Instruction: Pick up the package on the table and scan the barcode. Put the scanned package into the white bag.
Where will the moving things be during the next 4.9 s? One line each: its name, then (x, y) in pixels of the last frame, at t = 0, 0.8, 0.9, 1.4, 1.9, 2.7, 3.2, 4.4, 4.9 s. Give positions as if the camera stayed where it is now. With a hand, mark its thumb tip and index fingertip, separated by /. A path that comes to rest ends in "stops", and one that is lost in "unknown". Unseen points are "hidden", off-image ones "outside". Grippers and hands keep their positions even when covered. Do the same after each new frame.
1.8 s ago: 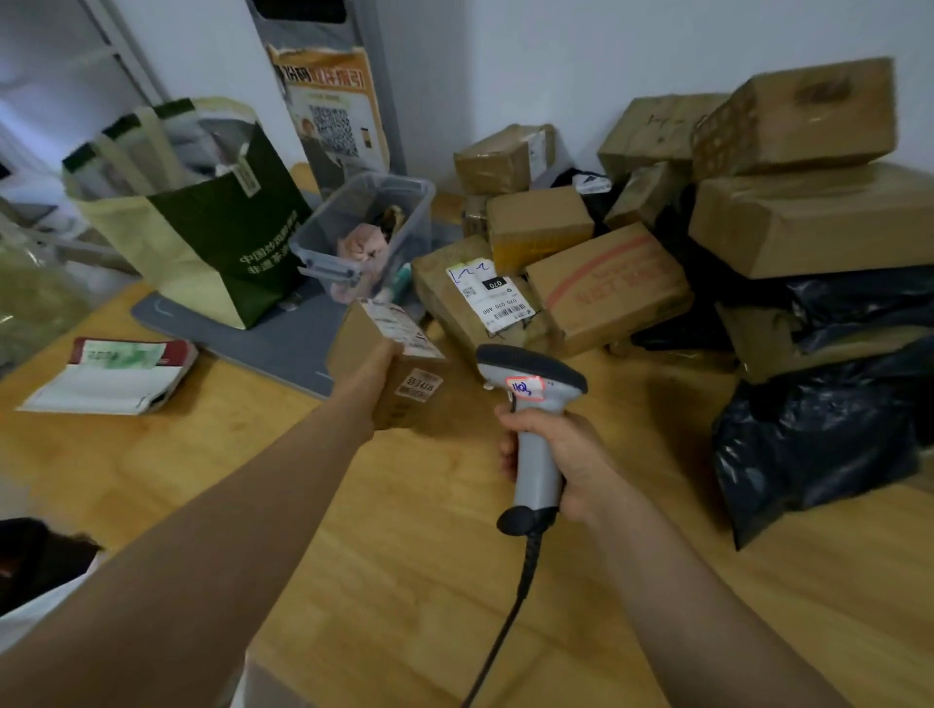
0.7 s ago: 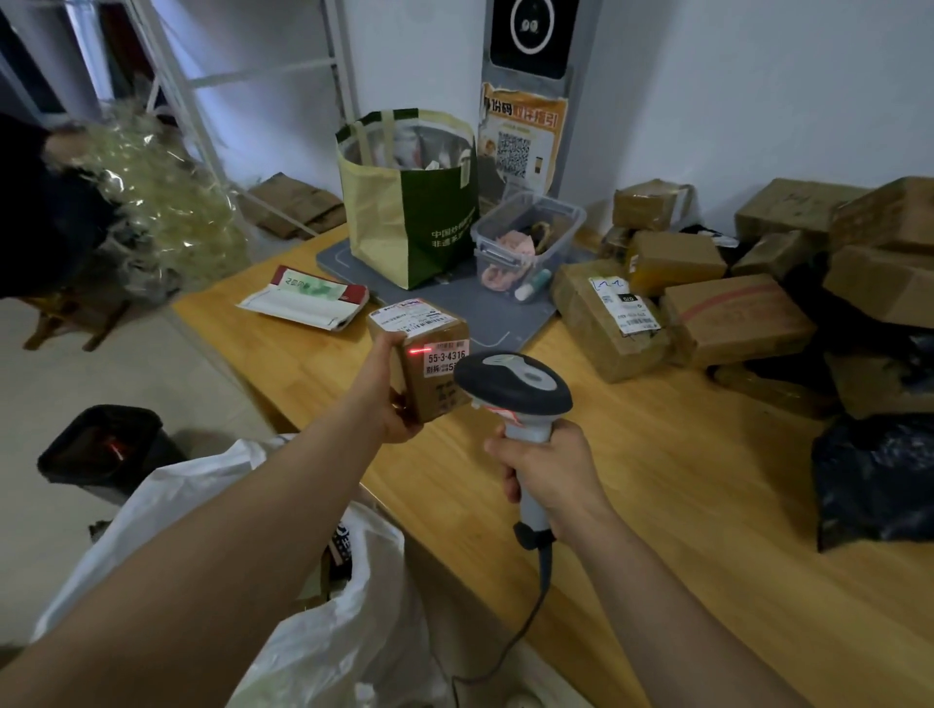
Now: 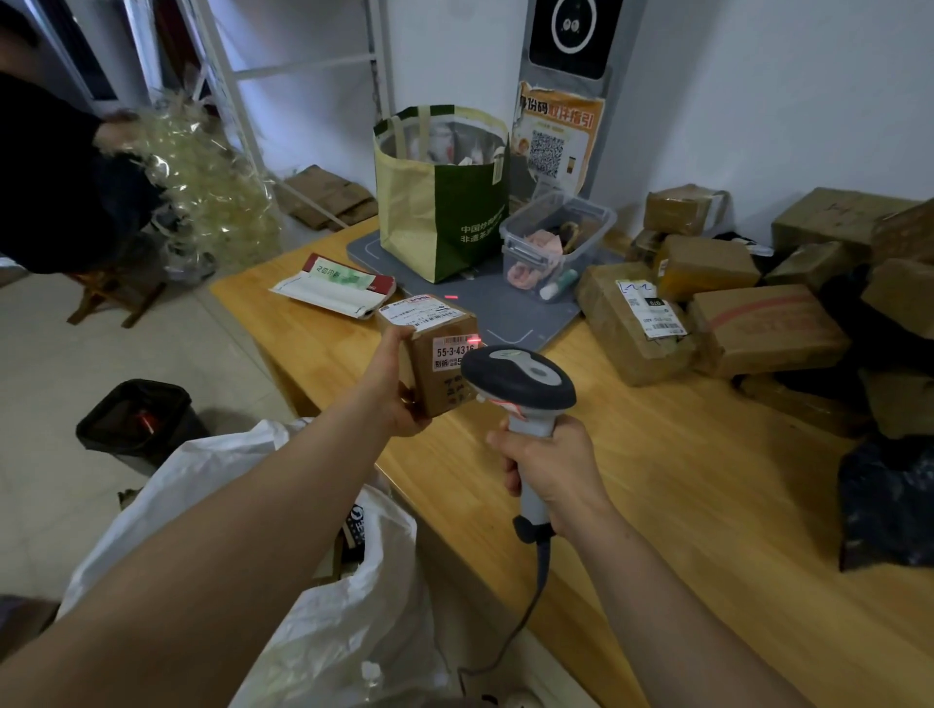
gray handheld barcode scanner: (527, 407) (443, 451) (451, 457) (552, 430) (747, 389) (734, 442) (752, 536) (667, 451) (644, 446)
small cardboard box with two labels: (430, 353) (247, 515) (256, 498) (318, 555) hidden hidden hidden hidden hidden
taped cardboard box labeled 070: (638, 321) (638, 321) (638, 321) (638, 321) (640, 310) (614, 375) (610, 452) (549, 424) (526, 405)
left hand: (420, 326)/(433, 383) (270, 500)/(240, 505) (268, 533)/(243, 498) (410, 441)/(409, 427) (651, 375)/(656, 333) (611, 434)/(637, 400) (554, 458)/(651, 399) (532, 429)/(511, 399) (514, 411)/(484, 377)
right hand: (488, 436)/(499, 438) (414, 487)/(429, 493) (422, 494)/(436, 504) (515, 451)/(525, 459) (702, 397)/(716, 404) (691, 451)/(699, 454) (702, 550)/(707, 557) (616, 455)/(622, 466) (589, 464)/(605, 477)

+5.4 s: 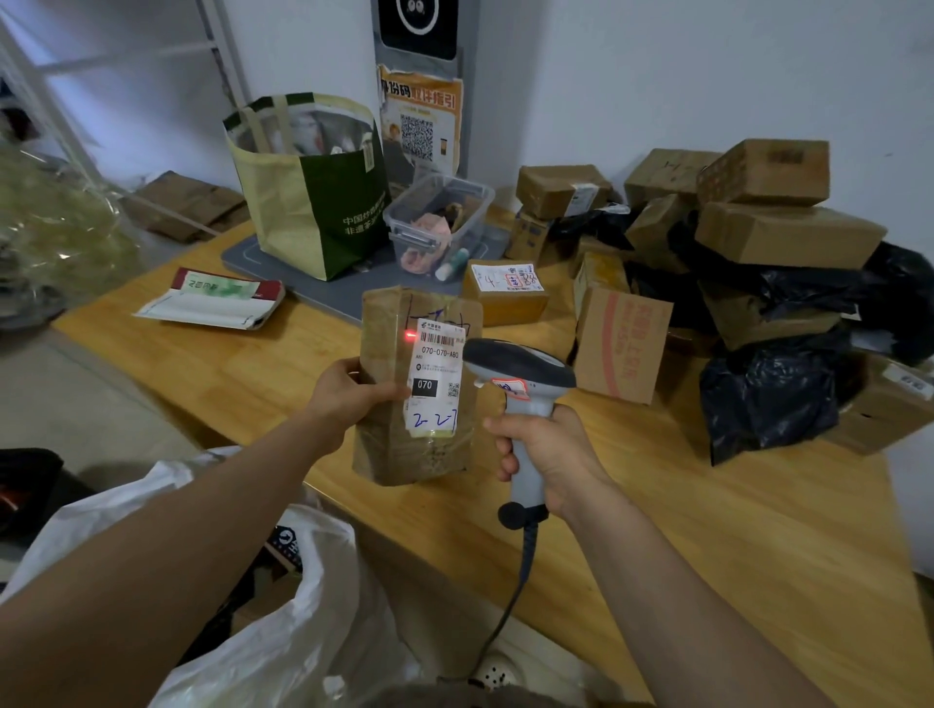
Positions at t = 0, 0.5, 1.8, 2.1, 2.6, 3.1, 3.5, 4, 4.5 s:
gray handheld barcode scanner: (525, 394) (496, 389) (393, 440) (525, 371) (591, 325) (600, 347) (564, 383) (526, 414) (506, 420)
taped cardboard box labeled 070: (419, 384) (389, 389) (5, 684) stops
small yellow-taped box: (505, 290) (505, 290) (505, 290) (505, 290) (518, 285) (513, 328) (487, 340) (458, 349) (432, 352)
left hand: (409, 393)/(375, 366) (382, 396)/(347, 374) (271, 485)/(217, 494) (428, 395)/(393, 365) (504, 320)/(486, 257) (492, 363)/(474, 306) (456, 395)/(456, 304) (426, 402)/(425, 307) (404, 406)/(393, 307)
right hand: (483, 425)/(497, 432) (451, 417)/(465, 424) (362, 477)/(372, 478) (491, 385)/(499, 394) (560, 332)/(566, 341) (571, 360)/(577, 365) (541, 416)/(552, 416) (511, 456)/(516, 463) (491, 466)/(496, 470)

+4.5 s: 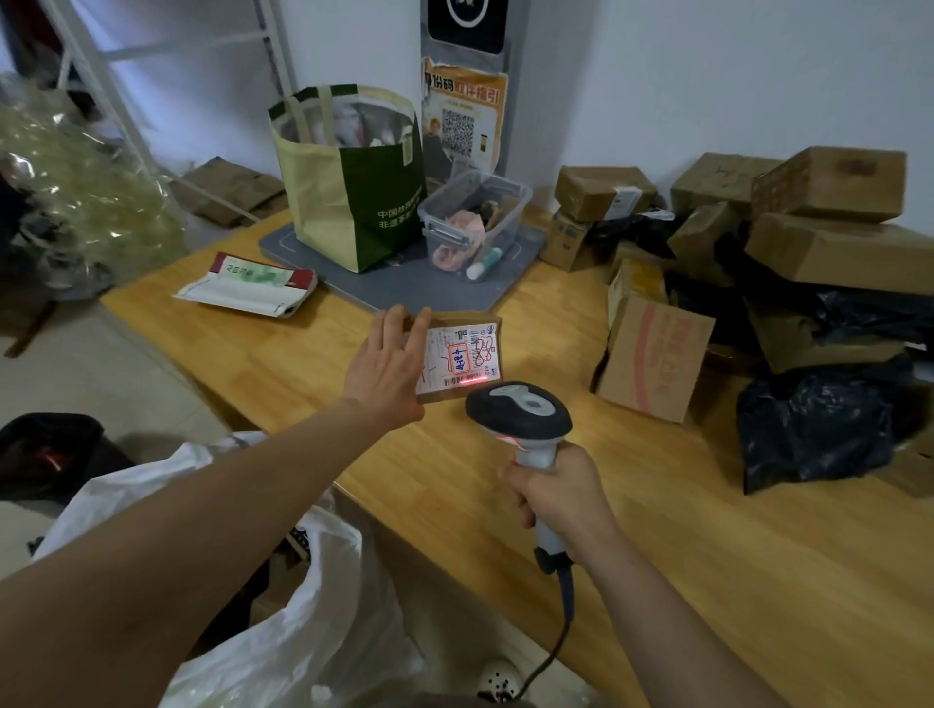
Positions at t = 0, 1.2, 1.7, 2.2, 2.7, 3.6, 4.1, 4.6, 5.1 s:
gray handheld barcode scanner: (528, 431) (420, 466) (636, 424) (732, 442) (727, 438) (614, 430) (520, 437) (482, 434) (451, 435)
small yellow-taped box: (457, 355) (217, 537) hidden hidden hidden (259, 560) stops
cardboard box with red stripe: (654, 358) (654, 358) (654, 358) (657, 349) (612, 391) (517, 353) (422, 362) (384, 365) (334, 388)
left hand: (425, 406)/(421, 305) (238, 543)/(165, 536) (531, 399)/(503, 361) (716, 385)/(617, 325) (647, 381)/(600, 393) (495, 364)/(486, 360) (410, 365)/(395, 350) (373, 364)/(358, 348) (325, 386)/(304, 371)
right hand: (510, 476)/(515, 482) (397, 508)/(411, 512) (598, 450)/(606, 453) (689, 447)/(702, 452) (685, 446)/(698, 452) (577, 457)/(592, 463) (512, 475)/(519, 475) (482, 474)/(488, 475) (440, 477)/(448, 457)

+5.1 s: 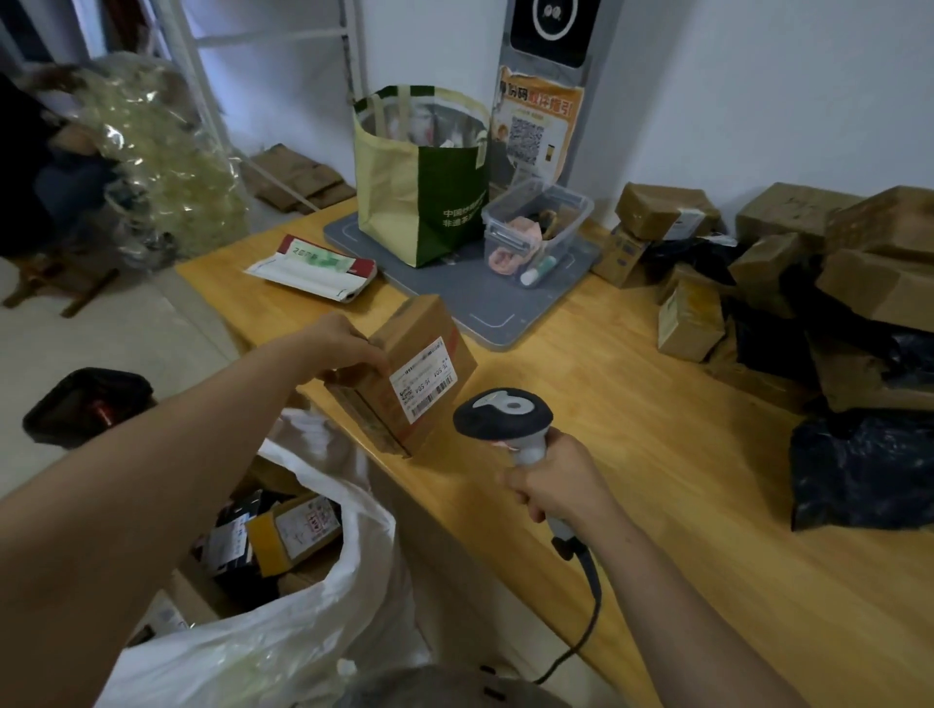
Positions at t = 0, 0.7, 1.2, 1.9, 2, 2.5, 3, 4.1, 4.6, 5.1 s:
gray handheld barcode scanner: (514, 432) (402, 468) (583, 452) outside outside outside outside (777, 457) (754, 449) (714, 442)
cardboard box with red stripe: (406, 374) (178, 532) (225, 554) stops
brown printed cardboard box: (884, 222) (884, 222) (884, 222) (884, 222) (884, 222) (913, 222) (910, 211) (569, 483) (562, 459) (589, 414)
left hand: (393, 371)/(371, 356) (195, 512)/(175, 517) (461, 427)/(435, 400) (886, 411)/(879, 362) (919, 374)/outside outside (924, 262)/outside (556, 462)/(528, 465) (593, 467)/(545, 403) (562, 419)/(550, 411)
right hand: (500, 471)/(509, 453) (389, 511)/(400, 499) (538, 477)/(551, 486) outside outside outside outside (719, 478)/(740, 484) (701, 476)/(719, 477) (667, 471)/(679, 470)

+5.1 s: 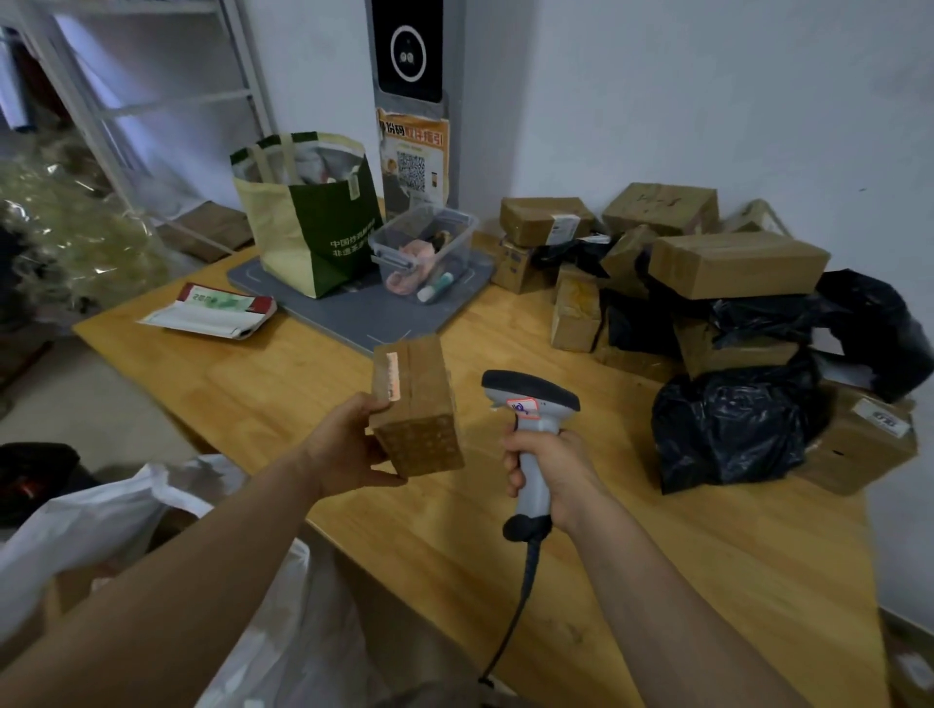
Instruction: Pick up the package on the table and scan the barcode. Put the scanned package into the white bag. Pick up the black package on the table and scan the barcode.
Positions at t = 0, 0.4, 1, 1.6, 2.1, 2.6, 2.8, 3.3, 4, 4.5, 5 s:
gray handheld barcode scanner: (533, 415) (523, 441) (497, 436) (466, 439) (445, 436) (334, 456) (324, 459) (539, 439) (791, 511) (705, 474) (586, 469)
brown printed cardboard box: (416, 404) (395, 485) (383, 409) (343, 399) (319, 404) (83, 528) (66, 567) (157, 537) stops
black plastic mailer package: (733, 426) (733, 426) (733, 426) (733, 426) (733, 426) (733, 426) (733, 426) (733, 426) (720, 423) (571, 381) (476, 475)
left hand: (394, 414)/(408, 411) (383, 471)/(384, 419) (382, 436)/(346, 414) (352, 426)/(322, 402) (340, 429)/(311, 413) (101, 513)/(86, 544) (110, 560)/(74, 576) (432, 428)/(417, 403) (653, 410)/(639, 401) (555, 409)/(571, 397) (455, 534)/(477, 511)
right hand: (496, 448)/(504, 445) (491, 475)/(498, 474) (468, 478)/(476, 477) (445, 487)/(458, 490) (423, 484)/(435, 487) (311, 505)/(324, 501) (301, 507)/(314, 502) (506, 475)/(516, 475) (737, 518)/(755, 527) (655, 487)/(669, 496) (553, 495)/(563, 502)

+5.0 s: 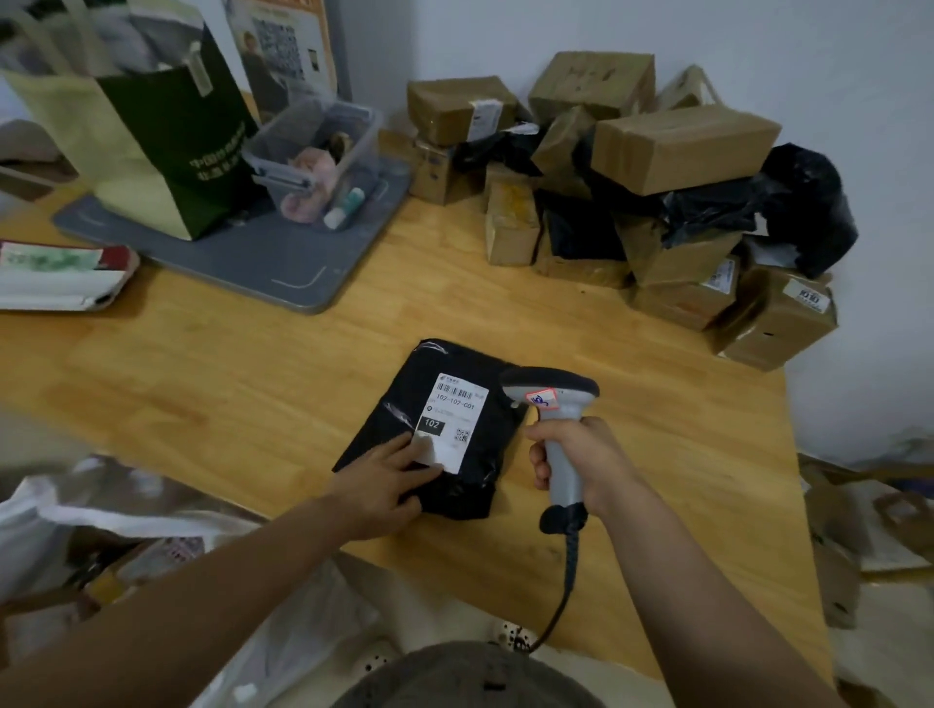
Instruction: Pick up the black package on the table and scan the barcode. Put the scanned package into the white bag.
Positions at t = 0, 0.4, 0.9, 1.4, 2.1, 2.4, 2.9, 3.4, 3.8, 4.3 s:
gray handheld barcode scanner: (553, 403) (537, 403) (517, 402) (518, 396) (589, 396) (597, 390) (356, 399) (202, 467) (359, 398) (729, 294)
black plastic mailer package: (435, 428) (459, 439) (455, 445) (457, 443) (483, 440) (497, 444) (252, 448) outside outside hidden
left hand: (423, 491)/(440, 459) (466, 485)/(474, 463) (429, 467)/(426, 466) (429, 463)/(417, 469) (475, 381)/(460, 340) (464, 384)/(460, 382) (208, 468)/(203, 476) outside (211, 429)/(175, 419) (606, 205)/(573, 223)
right hand: (522, 436)/(534, 442) (507, 433)/(518, 448) (491, 435)/(507, 449) (492, 429)/(506, 440) (557, 420)/(568, 437) (567, 414)/(579, 431) (333, 441)/(352, 445) (187, 520)/(206, 519) (329, 437)/(345, 443) (669, 307)/(681, 318)

